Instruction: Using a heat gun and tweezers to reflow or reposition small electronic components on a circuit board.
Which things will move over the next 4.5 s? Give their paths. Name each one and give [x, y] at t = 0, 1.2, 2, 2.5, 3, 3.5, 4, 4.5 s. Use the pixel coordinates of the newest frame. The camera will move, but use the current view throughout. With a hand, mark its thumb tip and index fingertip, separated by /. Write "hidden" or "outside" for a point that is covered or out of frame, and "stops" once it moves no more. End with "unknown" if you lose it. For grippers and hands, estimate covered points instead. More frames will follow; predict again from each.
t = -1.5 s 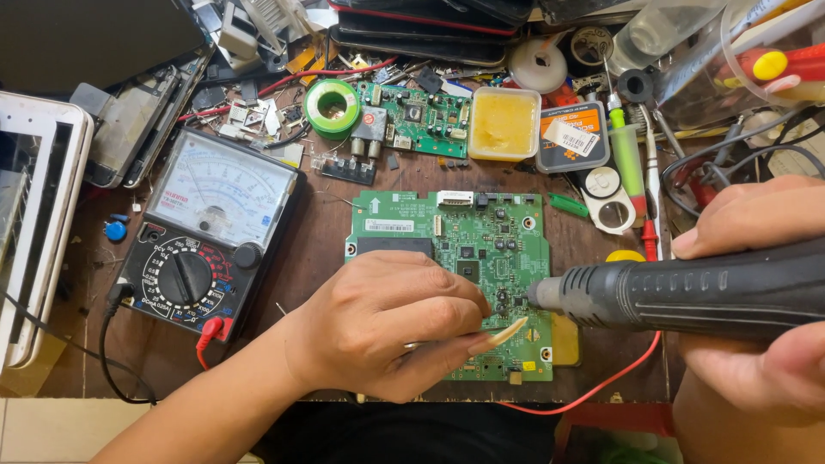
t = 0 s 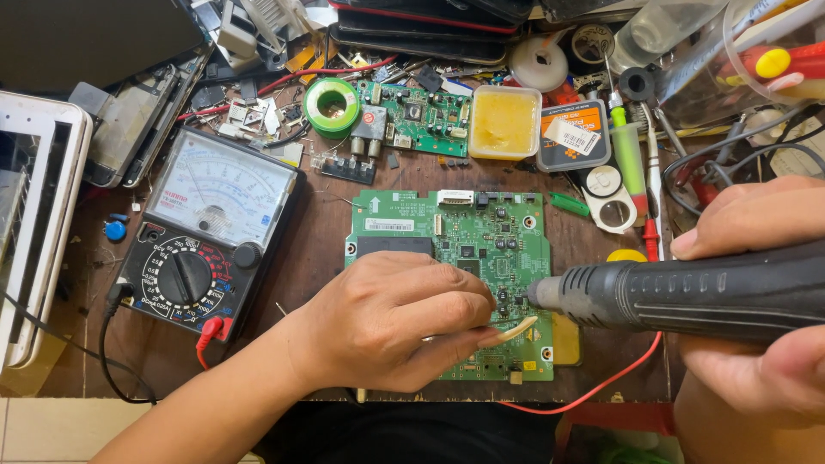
metal tweezers: [428, 339] [396, 345] [402, 342] [406, 346] [415, 341] [430, 337] stops
left hand: [495, 334]/[483, 318] [468, 323]/[451, 321] [474, 325]/[457, 319] [472, 329]/[458, 323] [484, 331]/[472, 324] [495, 339]/[481, 323] stops
right hand: [823, 350]/[703, 280] [697, 321]/[766, 371] [688, 300]/[768, 370] [656, 297]/[771, 384] [659, 297]/[773, 380] [665, 296]/[793, 382] [686, 310]/[748, 346] outside/[707, 288]

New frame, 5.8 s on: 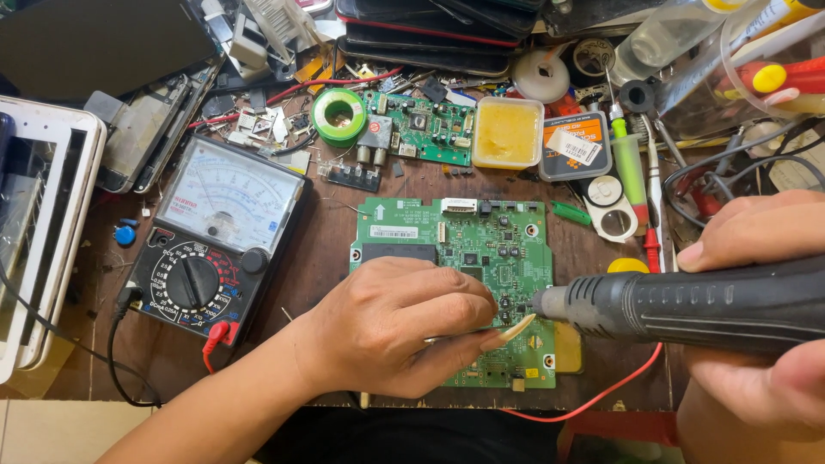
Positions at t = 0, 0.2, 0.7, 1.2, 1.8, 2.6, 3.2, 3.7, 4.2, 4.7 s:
metal tweezers: [436, 339] [435, 337] [435, 337] [435, 337] [435, 338] [435, 339] [423, 270] [446, 274] [458, 286] [461, 289]
left hand: [498, 334]/[485, 322] [497, 331]/[484, 320] [496, 331]/[484, 319] [498, 334]/[484, 319] [497, 332]/[484, 320] [497, 334]/[483, 321] [444, 273]/[448, 259] [472, 278]/[447, 267] [477, 288]/[459, 281] [479, 292]/[460, 284]
right hand: [776, 343]/[736, 319] [790, 350]/[721, 309] [800, 360]/[717, 301] [799, 361]/[715, 300] [801, 365]/[715, 299] [794, 354]/[707, 295] [728, 315]/[716, 296] [733, 333]/[743, 344] [765, 348]/[739, 331] [685, 311]/[780, 384]

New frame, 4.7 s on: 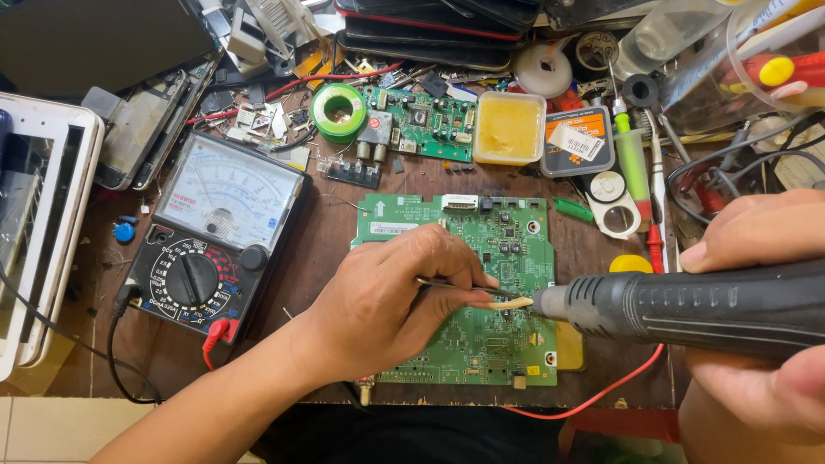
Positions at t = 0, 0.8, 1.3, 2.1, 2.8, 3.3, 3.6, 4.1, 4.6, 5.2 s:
right hand: [690, 309]/[788, 384] [775, 350]/[726, 317] [769, 337]/[709, 293] [737, 329]/[726, 320] [718, 322]/[722, 311] [717, 323]/[714, 308] [734, 331]/[713, 305] [736, 316]/[706, 284] [800, 341]/[715, 271] [692, 317]/[713, 290]

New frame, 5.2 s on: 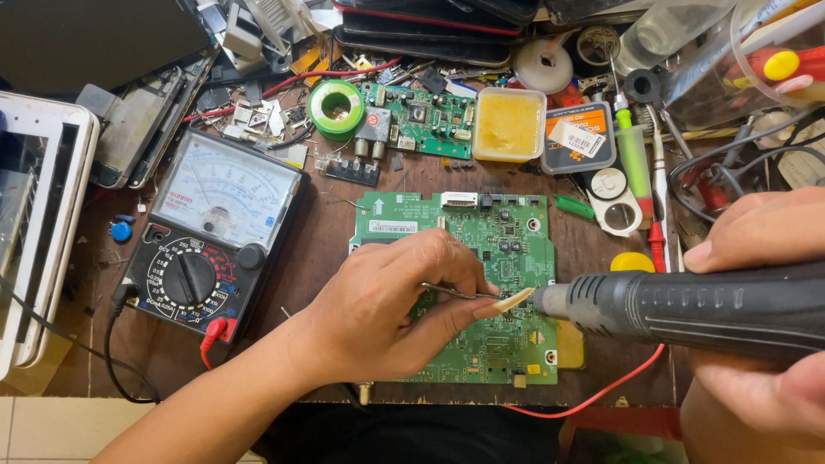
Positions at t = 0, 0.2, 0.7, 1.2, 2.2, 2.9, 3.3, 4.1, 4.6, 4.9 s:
black heat gun: [683, 307] [683, 307] [683, 306] [682, 308] [684, 314] [723, 306] [739, 310] [716, 307] [737, 313] [745, 309]
metal tweezers: [462, 294] [462, 294] [462, 295] [460, 296] [443, 292] [441, 281] [444, 279] [450, 301] [454, 319] [465, 318]
left hand: [489, 302]/[465, 289] [488, 302]/[468, 291] [490, 300]/[466, 291] [489, 302]/[468, 292] [483, 294]/[463, 292] [464, 271]/[436, 269] [465, 269]/[434, 268] [479, 298]/[451, 293] [498, 323]/[472, 313] [500, 328]/[472, 313]
right hand: [695, 316]/[717, 288] [745, 324]/[708, 290] [768, 347]/[723, 311] [766, 341]/[711, 293] [709, 327]/[764, 362] [789, 336]/[796, 357] [779, 325]/[781, 341] [717, 303]/[808, 373] [813, 342]/[770, 317] outside/[698, 268]

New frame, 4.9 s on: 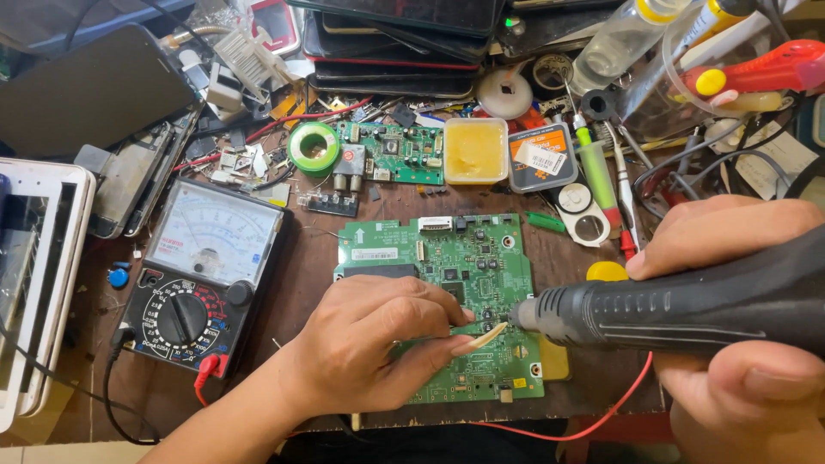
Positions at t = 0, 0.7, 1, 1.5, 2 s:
black heat gun: [673, 311] [664, 312] [658, 311] [651, 311] [648, 316]
metal tweezers: [432, 336] [418, 338] stops
right hand: [783, 360]/[643, 274] [745, 354]/[683, 323] [726, 350]/[680, 329] [653, 292]/[705, 376] [639, 304]/[702, 378]

